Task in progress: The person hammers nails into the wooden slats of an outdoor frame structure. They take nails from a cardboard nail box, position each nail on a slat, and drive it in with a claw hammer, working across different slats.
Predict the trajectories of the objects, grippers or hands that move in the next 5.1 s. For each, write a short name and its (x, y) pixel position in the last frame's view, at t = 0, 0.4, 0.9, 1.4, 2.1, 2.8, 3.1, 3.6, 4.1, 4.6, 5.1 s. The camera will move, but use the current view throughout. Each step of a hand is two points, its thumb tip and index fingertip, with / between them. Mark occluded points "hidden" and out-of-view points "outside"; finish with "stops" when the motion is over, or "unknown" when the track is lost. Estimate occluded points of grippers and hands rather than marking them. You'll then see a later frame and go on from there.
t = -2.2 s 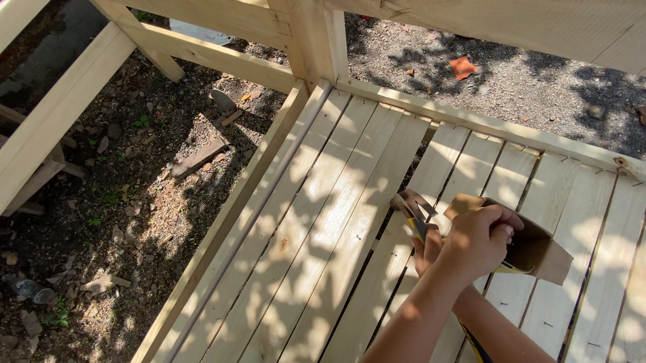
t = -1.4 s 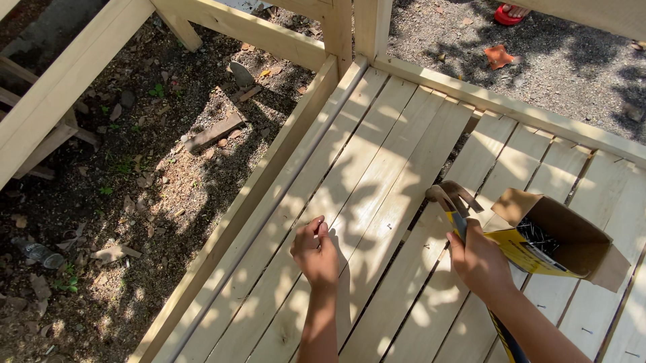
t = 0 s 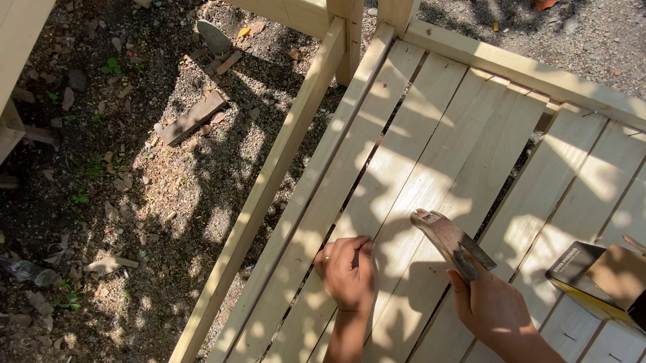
claw hammer with yellow and black handle: (467, 264) (453, 256) (446, 243) (446, 233) (444, 235) (435, 269) (438, 265) (432, 258) (444, 252) (449, 200) (447, 220)
left hand: (370, 241)/(368, 240) (377, 240)/(374, 241) (375, 231)/(371, 231) (371, 225)/(370, 225) (380, 228)/(375, 226) (377, 233)/(375, 234) (382, 233)/(379, 233) (346, 235)/(343, 224) (346, 230)/(343, 218) (497, 259)/(511, 248) (555, 259)/(557, 248)
right hand: (451, 274)/(462, 266) (441, 267)/(452, 247) (438, 255)/(449, 238) (435, 244)/(448, 239) (434, 245)/(447, 234) (427, 281)/(442, 269) (432, 280)/(441, 250) (428, 274)/(439, 257) (442, 267)/(453, 258) (437, 254)/(446, 238) (448, 237)/(457, 228)

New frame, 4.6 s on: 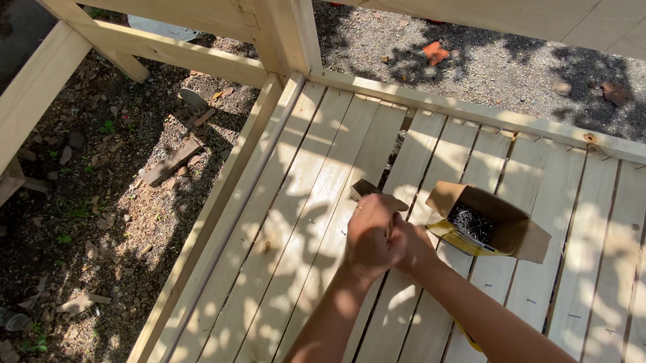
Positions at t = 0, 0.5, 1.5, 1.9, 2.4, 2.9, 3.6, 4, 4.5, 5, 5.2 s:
claw hammer with yellow and black handle: (371, 196) (375, 214) (394, 210) (406, 216) (360, 216) (357, 229) (358, 236) (355, 232) stops
small steel nail: hidden hidden (286, 222) (287, 220) (293, 234) (295, 234) (288, 232) (289, 230) (289, 233) hidden hidden
left hand: (395, 223)/(398, 210) (468, 239)/(469, 230) (286, 223)/(286, 220) (288, 224)/(288, 218) (295, 235)/(295, 230) (301, 235)/(295, 231) (290, 235)/(283, 231) (289, 230)/(287, 227) (290, 233)/(286, 230) (287, 227)/(286, 225) (294, 226)/(293, 225)
right hand: (369, 242)/(375, 228) (376, 227)/(386, 221) (393, 223)/(401, 215) (403, 228)/(411, 225) (357, 227)/(365, 217) (359, 239)/(371, 233) (360, 250)/(372, 247) (357, 245)/(364, 234) (357, 247)/(368, 239) (355, 242)/(366, 233) (353, 241)/(364, 232)

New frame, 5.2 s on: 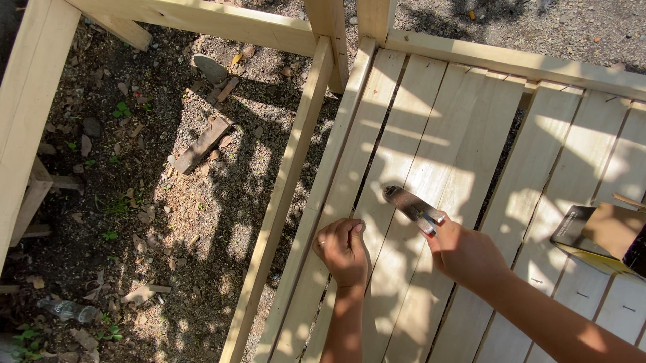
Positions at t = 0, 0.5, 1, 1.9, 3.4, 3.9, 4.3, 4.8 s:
claw hammer with yellow and black handle: (425, 224) (424, 224) (424, 223) (413, 193) (419, 187) (411, 181) (425, 182) (424, 177)
left hand: (360, 224)/(359, 223) (361, 223)/(360, 222) (365, 227)/(364, 223) (342, 213)/(337, 206) (359, 220)/(358, 221) (373, 233)/(370, 233) (361, 226)/(359, 227) (357, 223)/(356, 224)
right hand: (429, 237)/(440, 226) (428, 236)/(438, 225) (427, 235)/(429, 213) (416, 210)/(423, 191) (416, 200)/(430, 196) (412, 195)/(421, 186) (422, 194)/(431, 183) (424, 191)/(435, 179)

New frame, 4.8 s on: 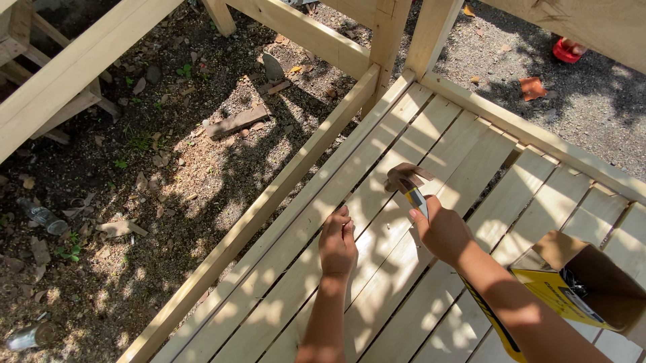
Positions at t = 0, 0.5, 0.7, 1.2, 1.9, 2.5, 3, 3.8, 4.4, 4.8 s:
claw hammer with yellow and black handle: (417, 202) (412, 201) (404, 202) (403, 208) (400, 209) (401, 210) (401, 209) (399, 218) (389, 225) (388, 226)
small steel nail: hidden hidden (345, 218) (352, 209) (353, 206) (350, 207) (356, 208) stops
left hand: (348, 219)/(347, 218) (346, 218)/(346, 217) (346, 218)/(345, 217) (353, 207)/(348, 204) (354, 205)/(350, 204) (357, 210)/(348, 201) (356, 211)/(344, 188) (358, 210)/(344, 187) (357, 210)/(346, 185) (344, 218)/(332, 194)
right hand: (413, 212)/(425, 207) (409, 208)/(420, 208) (403, 212)/(413, 209) (402, 220)/(413, 217) (400, 221)/(410, 213) (400, 220)/(409, 215) (399, 220)/(408, 215) (395, 229)/(401, 223) (389, 236)/(397, 226) (388, 237)/(393, 229)

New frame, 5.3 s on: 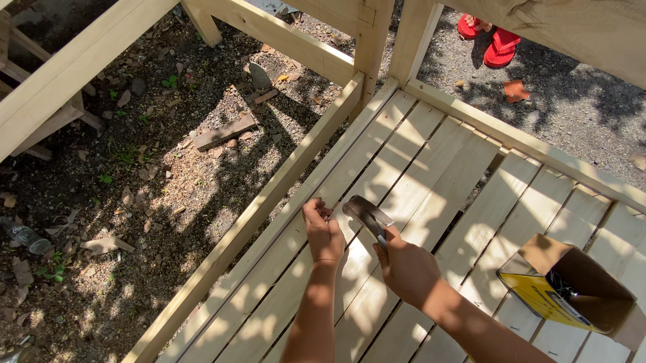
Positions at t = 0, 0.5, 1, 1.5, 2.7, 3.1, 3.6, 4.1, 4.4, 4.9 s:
claw hammer with yellow and black handle: (381, 234) (425, 216) (551, 226) (499, 211) (486, 211) (457, 208) (371, 222) (379, 222) (374, 216) (376, 217)
yellow cardboard nail box: (567, 290) (567, 290) (535, 266) (445, 234) stops
small steel nail: hidden hidden hidden hidden hidden (372, 211) (313, 218) (312, 210) (318, 206) (320, 198)
left hand: (330, 219)/(320, 198) (380, 221)/(383, 212) (532, 261)/(514, 262) (405, 203)/(378, 186) (424, 214)/(418, 209) (377, 209)/(371, 212) (310, 210)/(312, 213) (317, 208)/(318, 213) (320, 208)/(320, 208) (319, 202)/(318, 200)
right hand: (379, 247)/(383, 236) (415, 226)/(428, 227) (532, 221)/(542, 232) (481, 213)/(486, 220) (470, 216)/(475, 224) (441, 213)/(440, 215) (366, 233)/(373, 229) (374, 235)/(385, 224) (369, 228)/(381, 218) (370, 229)/(382, 222)

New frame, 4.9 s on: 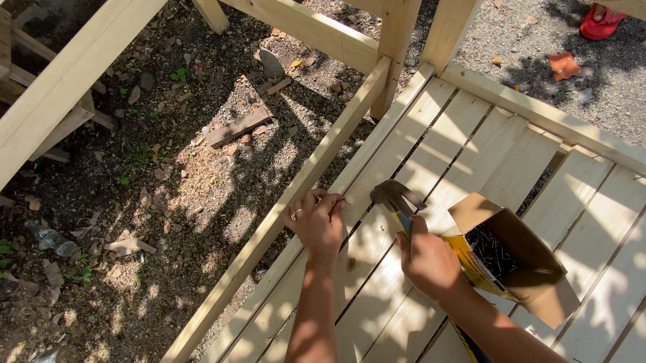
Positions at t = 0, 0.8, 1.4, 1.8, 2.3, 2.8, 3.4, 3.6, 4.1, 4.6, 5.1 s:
claw hammer with yellow and black handle: (405, 222) (402, 221) (403, 221) (403, 219) (403, 219) (391, 224) (399, 217) (401, 217) (400, 218) (384, 222) (387, 216)
small steel nail: (342, 201) (344, 203) (349, 203) (350, 205) (353, 206) (355, 202) (358, 207) (358, 207) (358, 207) hidden hidden
left hand: (342, 204)/(340, 203) (341, 206)/(341, 203) (347, 206)/(345, 205) (348, 208)/(345, 205) (352, 209)/(349, 206) (354, 207)/(349, 203) (355, 221)/(328, 177) (356, 222)/(329, 175) (353, 222)/(325, 171) stops
right hand: (399, 236)/(412, 226) (397, 235)/(410, 220) (398, 234)/(410, 216) (399, 235)/(410, 216) (398, 234)/(413, 215) (385, 237)/(394, 225) (397, 230)/(407, 219) (399, 231)/(410, 216) (390, 233)/(405, 226) (380, 235)/(387, 220) (385, 232)/(397, 223)

